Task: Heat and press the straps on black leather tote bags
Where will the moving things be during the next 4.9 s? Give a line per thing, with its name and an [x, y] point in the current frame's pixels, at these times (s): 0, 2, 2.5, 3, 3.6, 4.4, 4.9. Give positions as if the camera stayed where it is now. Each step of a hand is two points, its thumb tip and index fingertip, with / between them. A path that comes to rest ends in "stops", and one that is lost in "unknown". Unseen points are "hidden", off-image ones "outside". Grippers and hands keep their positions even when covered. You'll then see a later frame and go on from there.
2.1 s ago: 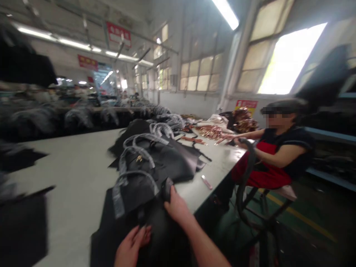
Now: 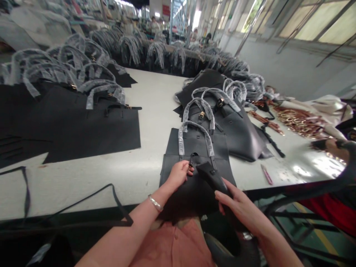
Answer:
black handheld tool with hose: [215, 182] hidden [262, 180] [273, 204] [224, 179] [226, 171] [221, 181]
black leather tote panel with wrapped handle: [194, 185] hidden hidden hidden [169, 162] [165, 176] [175, 186]

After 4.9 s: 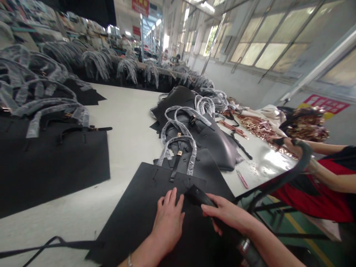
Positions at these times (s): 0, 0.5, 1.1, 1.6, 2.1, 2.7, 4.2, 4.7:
black handheld tool with hose: [205, 203] [204, 202] [188, 192] [167, 189] [186, 168] [166, 194] hidden [210, 191]
black leather tote panel with wrapped handle: [156, 222] [155, 222] [155, 222] [155, 222] [155, 222] [156, 211] [14, 186] [31, 155]
left hand: [183, 211]/[184, 196] [181, 210]/[184, 196] [187, 215]/[188, 203] [187, 215]/[189, 210] [179, 209]/[184, 207] [138, 183]/[138, 175] [82, 145]/[68, 133] [90, 159]/[88, 157]
right hand: [202, 205]/[198, 201] [198, 200]/[199, 203] [182, 190]/[185, 195] [163, 195]/[162, 194] [177, 173]/[181, 161] [161, 200]/[158, 190] unknown

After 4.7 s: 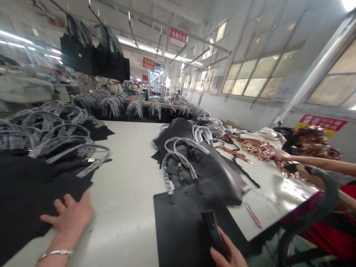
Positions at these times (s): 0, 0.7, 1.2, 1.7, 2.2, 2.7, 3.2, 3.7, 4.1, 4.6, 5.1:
black handheld tool with hose: [215, 234] [231, 228] [227, 219] [228, 202] [209, 218] [204, 215] [189, 229] [186, 233] [181, 228] [174, 224] [165, 223]
black leather tote panel with wrapped handle: [42, 197] outside stops
black leather tote panel with wrapped handle: [192, 230] [191, 232] [181, 234] [178, 236] [176, 251] [172, 260] outside outside stops
left hand: [90, 197]/[89, 194] [196, 222]/[195, 203] [189, 247]/[195, 223] [190, 248]/[195, 222] [193, 247]/[193, 227] [187, 253]/[189, 233] [174, 259]/[180, 246] [160, 229]/[162, 211] [163, 233]/[162, 203] [163, 235]/[162, 203] [153, 248]/[157, 237]
right hand: [211, 243]/[216, 226] [226, 219]/[224, 213] [223, 209]/[222, 214] [222, 195]/[219, 194] [204, 211]/[204, 216] [199, 211]/[197, 207] [184, 220]/[185, 226] [181, 226]/[181, 225] [176, 225]/[176, 219] [166, 218]/[166, 221] [159, 218]/[160, 218]

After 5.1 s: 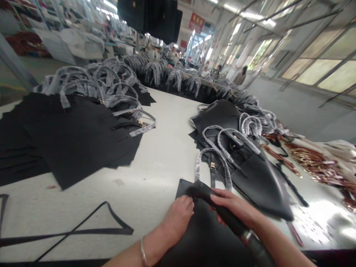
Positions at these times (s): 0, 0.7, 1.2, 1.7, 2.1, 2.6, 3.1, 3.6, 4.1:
black handheld tool with hose: [214, 201] [193, 184] [194, 188] [216, 203] [215, 206] [223, 211] [222, 197] [213, 202] [212, 202]
black leather tote panel with wrapped handle: [206, 234] [201, 228] [202, 229] [213, 223] stops
left hand: [191, 211]/[195, 205] [192, 210]/[195, 208] [191, 211]/[195, 208] [181, 179]/[180, 178] [183, 180]/[181, 181] [184, 180]/[183, 183] [180, 182]/[183, 181] [183, 183]/[185, 183] [182, 170]/[182, 172]
right hand: [211, 195]/[205, 194] [190, 175]/[190, 180] [191, 179]/[190, 184] [213, 215]/[218, 193] [216, 219]/[218, 198] [216, 210]/[214, 209] [218, 203]/[223, 188] [213, 212]/[215, 195] [213, 215]/[216, 198]

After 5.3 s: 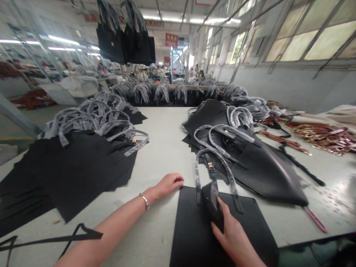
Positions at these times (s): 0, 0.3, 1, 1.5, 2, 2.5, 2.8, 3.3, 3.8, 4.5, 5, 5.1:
black handheld tool with hose: [214, 206] [213, 206] [212, 209] [205, 210] [206, 193] [201, 204] [228, 189] [236, 208] [234, 209] [230, 207] [240, 208] [244, 218]
black leather tote panel with wrapped handle: [221, 230] [221, 230] [221, 230] [227, 230] [224, 229] [225, 227] [217, 230] [215, 224] [217, 215] [218, 232] [220, 236] [219, 236]
left hand: [182, 184]/[183, 184] [182, 180]/[181, 182] [185, 196]/[186, 191] [189, 201]/[191, 193] [189, 198]/[191, 191] [189, 197]/[192, 192] [183, 197]/[184, 189] [205, 170]/[212, 169] [207, 173]/[208, 172] [209, 187]/[208, 194] [216, 205]/[215, 203] [219, 209]/[214, 201]
right hand: [217, 219]/[217, 198] [217, 219]/[217, 198] [217, 228]/[211, 198] [207, 217]/[197, 196] [205, 204]/[198, 189] [202, 208]/[195, 189] [221, 193]/[222, 180] [238, 219]/[238, 201] [235, 222]/[236, 203] [233, 214]/[224, 202] [245, 218]/[238, 203] [250, 227]/[243, 208]

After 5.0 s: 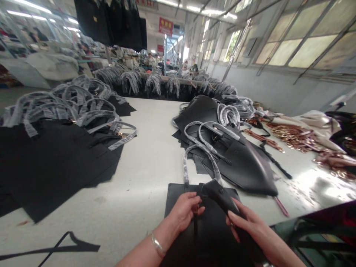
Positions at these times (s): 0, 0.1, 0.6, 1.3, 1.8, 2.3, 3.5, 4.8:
black handheld tool with hose: [222, 200] [225, 209] [223, 202] [273, 232] [268, 234] [273, 249] [254, 216] [260, 214]
black leather tote panel with wrapped handle: [203, 226] [202, 226] [200, 225] [191, 205] [191, 204] [184, 204] [188, 204] hidden
left hand: [201, 198]/[200, 197] [203, 201]/[200, 194] [203, 203]/[201, 191] [182, 173]/[182, 165] [183, 174]/[184, 166] [229, 216]/[234, 206] [234, 226]/[235, 211] unknown
right hand: [226, 209]/[221, 195] [230, 217]/[225, 200] [224, 213]/[220, 197] [275, 240]/[271, 235] [266, 232]/[264, 234] [270, 245]/[263, 239] [253, 223]/[252, 213] [261, 218]/[261, 211]

